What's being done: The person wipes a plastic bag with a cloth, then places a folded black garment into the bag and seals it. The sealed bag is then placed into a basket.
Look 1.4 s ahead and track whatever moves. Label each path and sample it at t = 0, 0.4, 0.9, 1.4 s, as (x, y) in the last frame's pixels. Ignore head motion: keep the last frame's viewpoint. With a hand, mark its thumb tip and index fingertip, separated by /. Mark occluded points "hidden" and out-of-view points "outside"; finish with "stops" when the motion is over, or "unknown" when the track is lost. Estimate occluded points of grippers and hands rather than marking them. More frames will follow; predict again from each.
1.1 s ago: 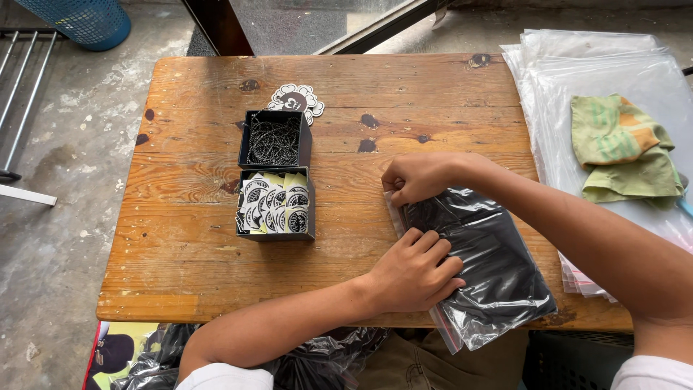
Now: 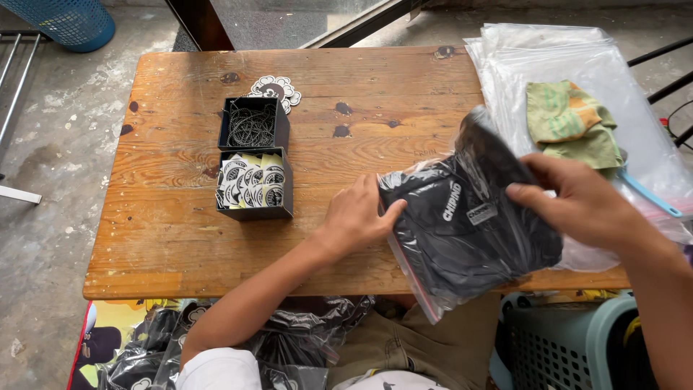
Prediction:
black garment in clear zip bag: (468, 222) (445, 231) outside outside
left hand: (404, 203)/(377, 196) (331, 223)/(316, 203) outside outside
right hand: (512, 192)/(503, 188) (557, 180)/(545, 160) (299, 313)/(273, 298) (434, 321)/(418, 302)

